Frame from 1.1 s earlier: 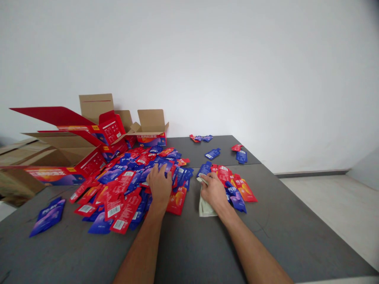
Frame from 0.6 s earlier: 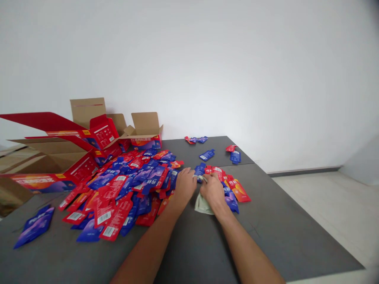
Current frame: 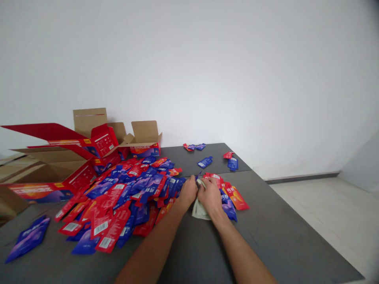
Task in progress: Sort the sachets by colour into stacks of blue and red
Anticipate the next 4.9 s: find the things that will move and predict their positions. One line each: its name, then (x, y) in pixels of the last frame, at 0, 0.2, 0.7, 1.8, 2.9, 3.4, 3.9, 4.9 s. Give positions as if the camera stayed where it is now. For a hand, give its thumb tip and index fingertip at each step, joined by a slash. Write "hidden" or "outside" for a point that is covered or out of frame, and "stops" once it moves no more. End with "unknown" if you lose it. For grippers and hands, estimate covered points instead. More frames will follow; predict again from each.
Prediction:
pale green cloth: (200, 208) (198, 208) (194, 205) (184, 207) (199, 212) (212, 208) (211, 209) (193, 215)
blue sachet: (197, 181) (189, 180) (185, 191) (179, 194) (183, 173) (195, 174) (190, 175) (190, 175)
red sachet: (207, 177) (207, 177) (207, 177) (207, 177) (207, 177) (207, 177) (208, 178) (185, 181)
left hand: (196, 185)/(197, 181) (191, 186)/(192, 179) (187, 198)/(188, 181) (183, 186)/(186, 183) (188, 179)/(185, 171) (198, 179)/(200, 179) (205, 184)/(203, 175) (187, 196)/(184, 176)
right hand: (203, 185)/(200, 182) (200, 185)/(196, 179) (197, 184)/(193, 177) (188, 188)/(185, 181) (199, 189)/(196, 186) (212, 185)/(216, 180) (209, 187)/(210, 180) (188, 191)/(183, 186)

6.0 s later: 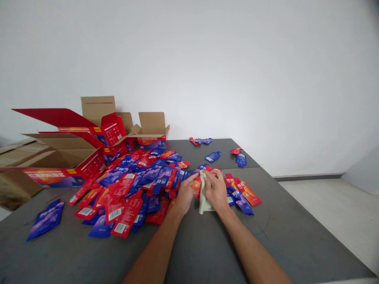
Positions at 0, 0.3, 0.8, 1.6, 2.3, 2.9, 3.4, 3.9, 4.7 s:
pale green cloth: (204, 199) (204, 206) (203, 202) (205, 200) (216, 203) (219, 202) (220, 202) (214, 200) (206, 204)
red sachet: (197, 186) (196, 177) (195, 179) (198, 186) (199, 164) (198, 170) stops
red sachet: (218, 173) (218, 173) (218, 173) (218, 173) (218, 173) (218, 173) (220, 176) (205, 182) (196, 194)
left hand: (199, 192)/(200, 172) (197, 187)/(196, 169) (195, 181)/(192, 171) (199, 179)/(201, 172) (202, 172)/(201, 164) unknown
right hand: (207, 179)/(202, 172) (202, 183)/(196, 178) (206, 179)/(202, 174) (207, 178)/(203, 172) (217, 181)/(214, 180) (224, 181)/(222, 176) (224, 180)/(221, 176) (212, 177)/(208, 172) (201, 183)/(195, 178)

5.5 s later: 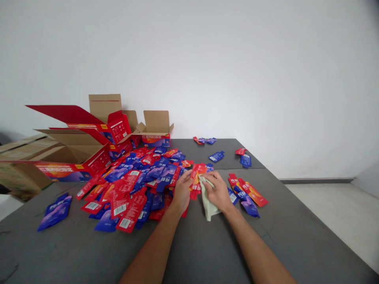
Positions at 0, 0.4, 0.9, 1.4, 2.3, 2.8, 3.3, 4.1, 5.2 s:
pale green cloth: (208, 204) (207, 202) (205, 210) (211, 214) (225, 202) (224, 201) (217, 197) (211, 202) (202, 206)
red sachet: (196, 181) (196, 184) (196, 179) (200, 179) (206, 167) (199, 170) stops
blue sachet: (233, 196) (233, 196) (233, 196) (233, 196) (233, 196) (231, 188) (221, 187) (205, 187) (202, 172)
left hand: (195, 181)/(194, 171) (195, 178)/(193, 172) (193, 175)/(196, 172) (199, 177)/(201, 172) (207, 174)/(211, 170) (221, 192)/(223, 190) unknown
right hand: (205, 181)/(201, 176) (208, 179)/(205, 174) (200, 185)/(195, 180) (201, 188)/(195, 187) (226, 180)/(224, 178) (225, 177)/(222, 174) (218, 175)/(213, 170) (209, 180)/(204, 175) (200, 186)/(194, 180)

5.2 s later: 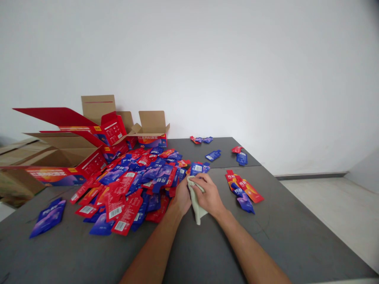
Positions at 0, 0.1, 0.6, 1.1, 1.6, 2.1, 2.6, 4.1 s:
pale green cloth: (197, 205) (201, 209) (205, 204) (214, 209) (244, 211) (254, 216) (235, 203) (210, 203)
blue sachet: (195, 172) (194, 176) (195, 188) (202, 169) (198, 171) (198, 171) (198, 171) hidden
blue sachet: (244, 200) (244, 200) (244, 200) (244, 200) (244, 197) (243, 194) (215, 177) (198, 182)
left hand: (191, 174)/(197, 176) (189, 172)/(195, 172) (197, 179)/(200, 173) (200, 174)/(200, 162) (226, 181)/(224, 183) (244, 195)/(242, 198) (209, 176)/(207, 178) (201, 193)/(202, 170)
right hand: (195, 185)/(189, 180) (194, 186)/(188, 182) (203, 180)/(198, 176) (208, 184)/(205, 181) (240, 184)/(241, 181) (250, 190)/(249, 189) (229, 178)/(228, 174) (204, 184)/(198, 180)

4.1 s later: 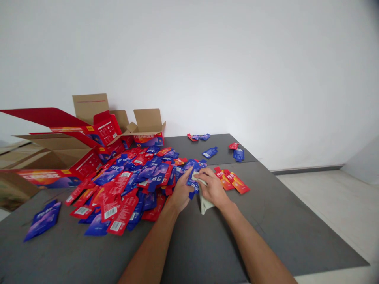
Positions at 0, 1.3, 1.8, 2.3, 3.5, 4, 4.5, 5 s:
pale green cloth: (205, 200) (206, 192) (201, 198) (199, 203) (220, 198) (225, 199) (225, 201) (221, 197)
blue sachet: (193, 179) (195, 181) (194, 183) (192, 183) (192, 163) (189, 168) stops
red sachet: (223, 179) (223, 179) (223, 179) (223, 179) (223, 179) (223, 179) (222, 172) (214, 178)
left hand: (196, 190)/(196, 168) (196, 182)/(195, 168) (195, 176)/(195, 171) (192, 175)/(194, 169) (194, 170)/(195, 161) (219, 180)/(221, 182) (222, 179)/(219, 169) (209, 184)/(210, 172)
right hand: (199, 181)/(193, 178) (210, 172)/(207, 168) (202, 176)/(200, 172) (198, 180)/(193, 175) (221, 176)/(222, 170) (224, 179)/(226, 179) (223, 179)/(223, 178) (217, 175)/(217, 171)

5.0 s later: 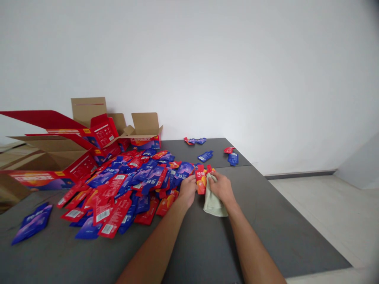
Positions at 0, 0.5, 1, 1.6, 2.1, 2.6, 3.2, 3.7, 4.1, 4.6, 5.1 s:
pale green cloth: (213, 200) (201, 204) (199, 202) (197, 202) (195, 212) (193, 205) (191, 208) (194, 212) (202, 206) (206, 207) (196, 203)
red sachet: (201, 180) (178, 185) (176, 185) (167, 189) (165, 176) (170, 180) (172, 180) (177, 181) (172, 176) (167, 176) hidden
red sachet: (210, 170) (210, 170) (210, 170) (210, 170) (210, 170) (210, 170) (210, 170) (210, 170) (210, 170) (200, 180) (189, 176)
left hand: (202, 188)/(203, 175) (194, 189)/(195, 172) (193, 189)/(193, 174) (191, 194)/(196, 176) (186, 186)/(184, 170) (183, 183)/(178, 171) (182, 177)/(185, 171) (185, 179)/(186, 171) (184, 183)/(186, 173) (181, 185)/(186, 178) (188, 183)/(185, 171)
right hand: (210, 179)/(210, 175) (198, 181)/(195, 176) (197, 179)/(194, 174) (198, 179)/(194, 173) (189, 187)/(182, 184) (192, 182)/(190, 177) (189, 184)/(184, 180) (186, 188)/(181, 187) (199, 183)/(198, 176) (203, 187)/(204, 182) (192, 181)/(193, 178)

